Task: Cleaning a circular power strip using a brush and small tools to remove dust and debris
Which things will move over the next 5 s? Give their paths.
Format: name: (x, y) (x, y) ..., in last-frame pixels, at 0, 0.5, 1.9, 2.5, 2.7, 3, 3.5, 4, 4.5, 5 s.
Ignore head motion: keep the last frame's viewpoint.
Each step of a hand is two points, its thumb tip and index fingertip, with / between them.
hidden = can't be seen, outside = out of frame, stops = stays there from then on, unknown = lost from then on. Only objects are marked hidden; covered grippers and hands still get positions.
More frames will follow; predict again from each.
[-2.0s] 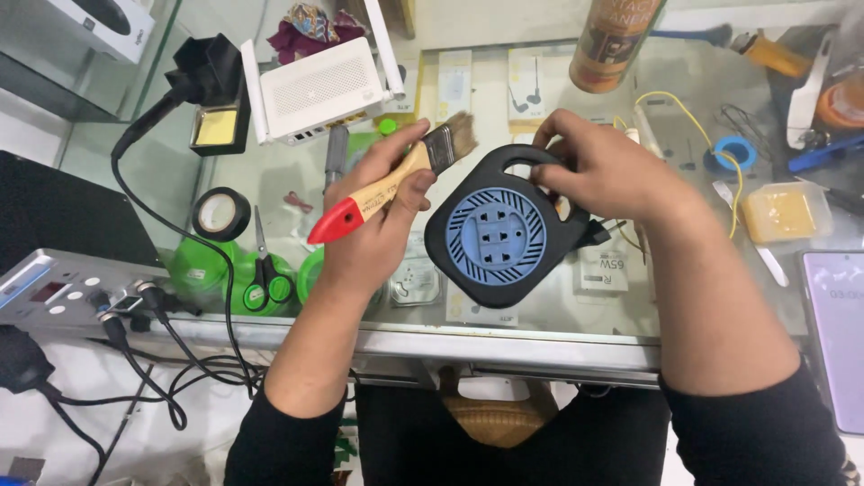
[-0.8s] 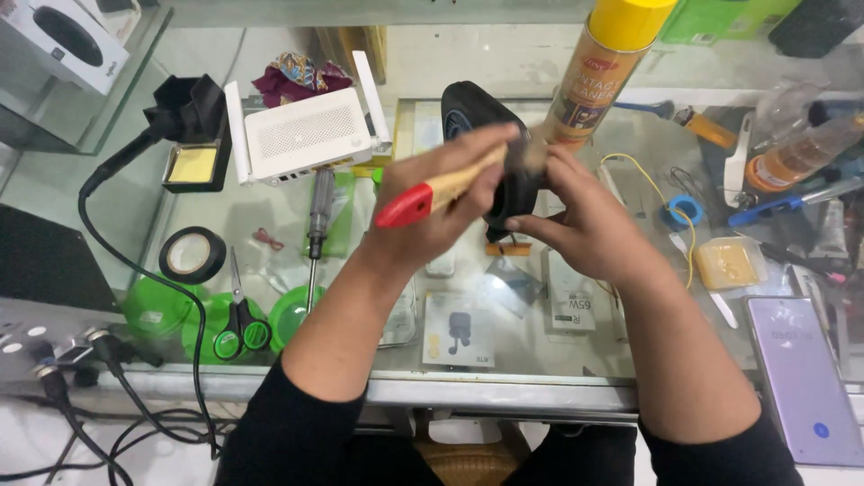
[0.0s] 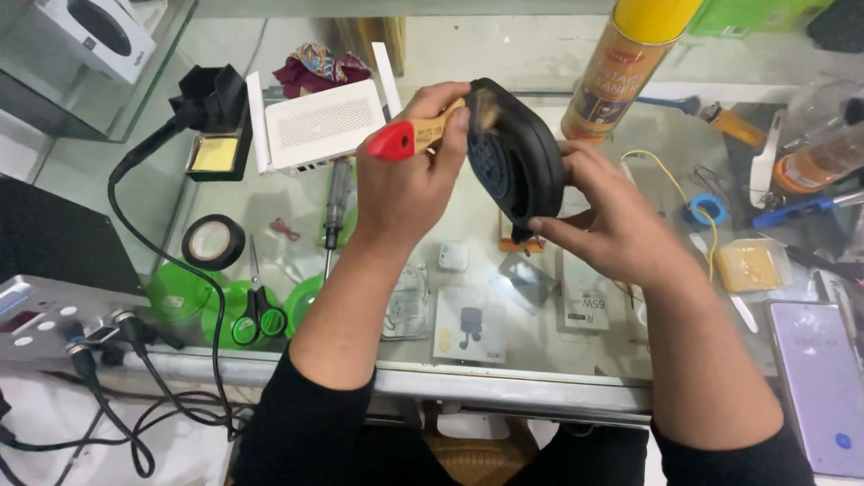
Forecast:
black and blue round power strip reel: (514, 155) (516, 146) (516, 129) (503, 147) (497, 155) (495, 174) (542, 126) (527, 156) (543, 167) (514, 166)
wooden paintbrush with red-tipped handle: (432, 131) (475, 179) (436, 225) (452, 206) (380, 157) (363, 142) (333, 134) (394, 143) (436, 184) (448, 183)
left hand: (466, 132)/(477, 112) (503, 162)/(517, 130) (511, 233)/(503, 208) (504, 213)/(496, 196) (433, 151)/(446, 155) (381, 117)/(402, 122) (361, 105)/(359, 60) (428, 131)/(431, 104) (466, 184)/(477, 138) (480, 180)/(491, 148)
right hand: (534, 224)/(545, 187) (575, 197)/(570, 161) (545, 218)/(552, 182) (522, 238)/(544, 205) (528, 244)/(540, 211) (536, 258)/(531, 219) (627, 183)/(617, 135) (637, 154)/(588, 134) (611, 138)/(589, 143) (561, 170)/(561, 156)

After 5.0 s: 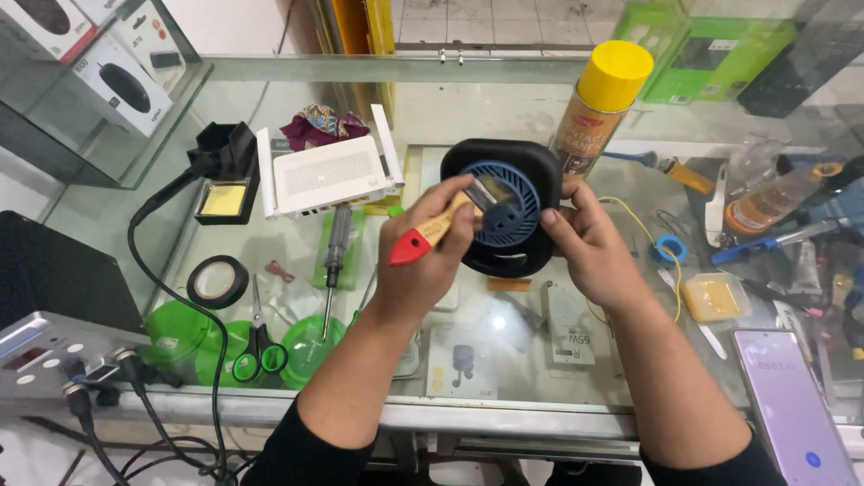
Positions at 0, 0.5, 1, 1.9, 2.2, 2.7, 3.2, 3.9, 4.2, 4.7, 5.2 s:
black and blue round power strip reel: (502, 207) (505, 216) (500, 221) (531, 179) (542, 171) (573, 154) (574, 153) (540, 170) (541, 172) (560, 173) (568, 181)
wooden paintbrush with red-tipped handle: (447, 220) (437, 243) (445, 254) (461, 254) (474, 249) (477, 259) (491, 264) (534, 289) (537, 312) (459, 315) (458, 381)
left hand: (475, 218)/(484, 191) (470, 230)/(488, 205) (472, 240)/(498, 224) (500, 243)/(478, 245) (504, 235)/(499, 220) (513, 244)/(524, 212) (517, 258)/(528, 225) (565, 286)/(565, 266) (563, 297)/(575, 284) (486, 298)/(500, 268) (477, 371)/(492, 322)
right hand: (544, 210)/(543, 198) (555, 214)/(548, 203) (559, 212)/(547, 204) (594, 213)/(594, 198) (584, 222)/(601, 199) (636, 183)/(619, 182) (637, 179)/(623, 182) (602, 198)/(591, 197) (601, 188)/(588, 191) (626, 178)/(605, 196) (631, 182)/(599, 174)

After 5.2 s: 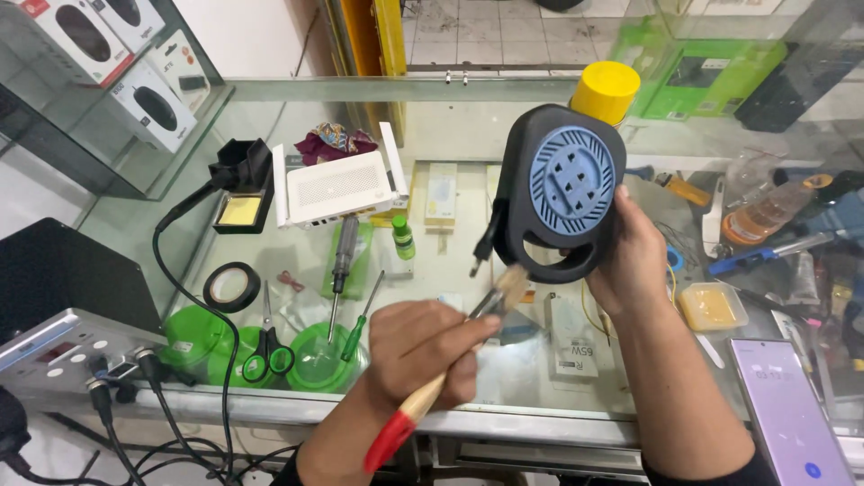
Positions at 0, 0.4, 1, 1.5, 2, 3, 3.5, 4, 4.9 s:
black and blue round power strip reel: (560, 189) (541, 231) (517, 230) (495, 208) (480, 210) (435, 270) (470, 317) (484, 328) (485, 325)
wooden paintbrush with red-tipped handle: (445, 371) (401, 260) (385, 272) (401, 288) (363, 297) (339, 295) (403, 294) (389, 323) (435, 316)
left hand: (462, 361)/(479, 318) (430, 238)/(441, 245) (407, 239)/(421, 246) (439, 278)/(412, 236) (411, 283)/(412, 262) (373, 286)/(373, 279) (418, 302)/(411, 289) (426, 305)/(420, 305) (453, 293)/(434, 324)
right hand: (621, 190)/(590, 182) (597, 196)/(558, 191) (577, 210)/(552, 196) (534, 255)/(554, 216) (505, 254)/(505, 233) (534, 264)/(520, 192) (508, 284)/(492, 260) (517, 289)/(504, 276) (513, 291)/(503, 271)

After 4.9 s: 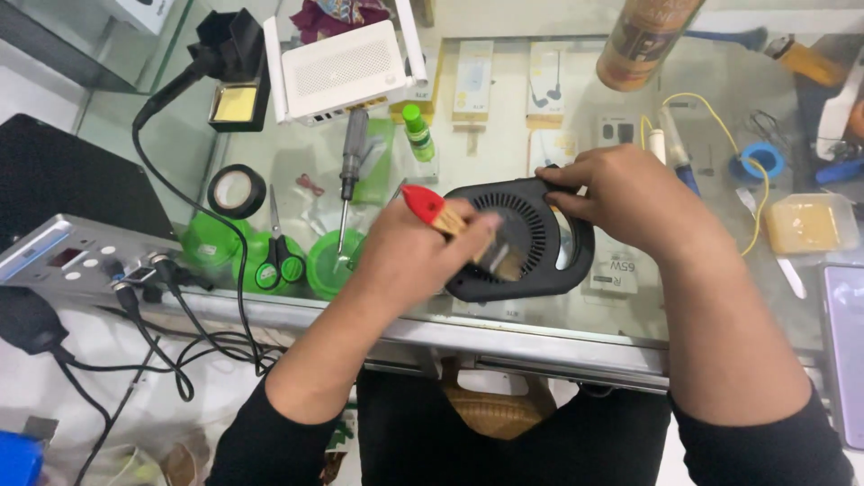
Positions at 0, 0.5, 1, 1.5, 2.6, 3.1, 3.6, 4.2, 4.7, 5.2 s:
wooden paintbrush with red-tipped handle: (456, 228) (426, 95) (505, 137) (424, 75) (489, 132) (515, 147) (392, 93) (408, 95) (451, 198) (478, 217)
small green flip-cap bottle: (419, 134) (435, 143) (550, 159) (556, 184) (543, 148) (543, 172) (582, 108) (573, 111) stops
left hand: (479, 202)/(455, 237) (445, 105)/(425, 111) (530, 124)/(549, 111) (452, 61)/(472, 39) (534, 150)/(540, 111) (543, 153)/(561, 97) (377, 48)/(428, 63) (436, 89)/(457, 110) (473, 202)/(484, 216) (497, 220)/(509, 231)
right hand: (553, 201)/(543, 176) (575, 152)/(569, 128) (530, 181)/(534, 139) (551, 194)/(546, 174) (557, 165)/(549, 137) (566, 153)/(557, 135) (583, 116)/(594, 104) (591, 179)/(603, 121) (557, 312)/(533, 180) (551, 319)/(533, 184)

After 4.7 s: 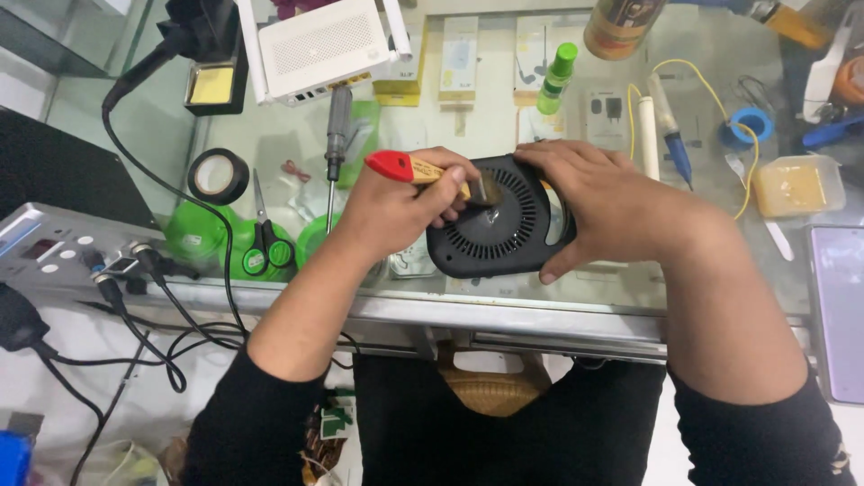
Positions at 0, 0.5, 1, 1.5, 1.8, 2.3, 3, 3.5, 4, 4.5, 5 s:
black and blue round power strip reel: (497, 216) (497, 219) (493, 222) (490, 215) (490, 216) (489, 217) (480, 212) (468, 214) (475, 217) (472, 216) (478, 219)
wooden paintbrush with red-tipped handle: (432, 174) (461, 192) (489, 182) (481, 237) (454, 229) (426, 260) (314, 256) (337, 295) (371, 288) (423, 212) (449, 163)
left hand: (455, 176)/(467, 191) (480, 194)/(493, 205) (508, 186)/(516, 200) (494, 243)/(490, 256) (480, 237)/(483, 249) (450, 261)/(459, 269) (349, 247)/(365, 251) (370, 284)/(379, 269) (402, 280)/(395, 266) (443, 208)/(452, 220) (463, 147)/(474, 170)
right hand: (545, 285)/(515, 153) (539, 292)/(516, 157) (535, 290)/(520, 149) (538, 295)/(521, 152) (534, 294)/(518, 150) (534, 295)/(515, 151) (518, 293)/(513, 136) (481, 292)/(471, 155) (482, 294)/(473, 155) (480, 296)/(481, 130) (485, 301)/(490, 128)

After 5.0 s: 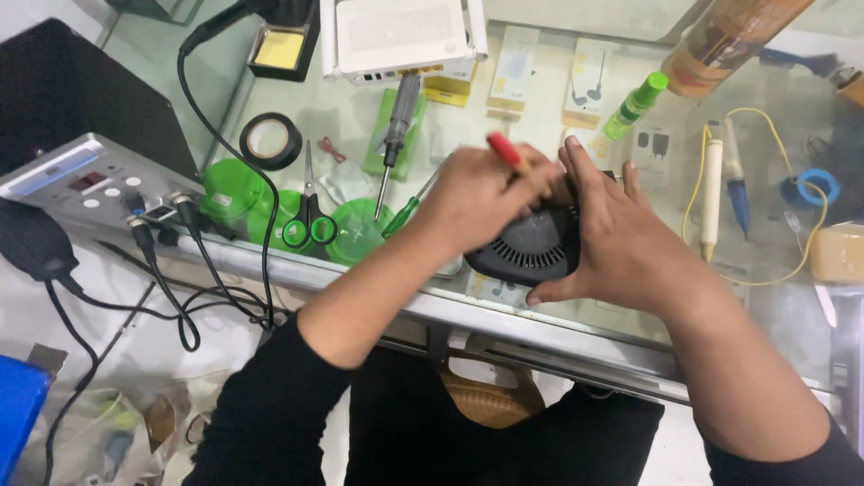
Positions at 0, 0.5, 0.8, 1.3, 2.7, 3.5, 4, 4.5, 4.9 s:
wooden paintbrush with red-tipped handle: (524, 167) (448, 168) (440, 189) (432, 188) (419, 249) (497, 156) (403, 200) (443, 222) (565, 257)
left hand: (546, 154)/(545, 179) (469, 166)/(449, 203) (464, 175)/(459, 204) (458, 187)/(437, 228) (445, 226)/(457, 244) (531, 169)/(535, 188) (456, 199)/(461, 197) (468, 230)/(467, 184) (584, 257)/(579, 246)
right hand: (526, 311)/(570, 141) (522, 305)/(566, 143) (522, 307)/(561, 146) (522, 308)/(561, 149) (526, 309)/(562, 156) (522, 306)/(568, 149) (521, 291)/(567, 148) (640, 145)/(633, 133) (583, 206)/(559, 176)

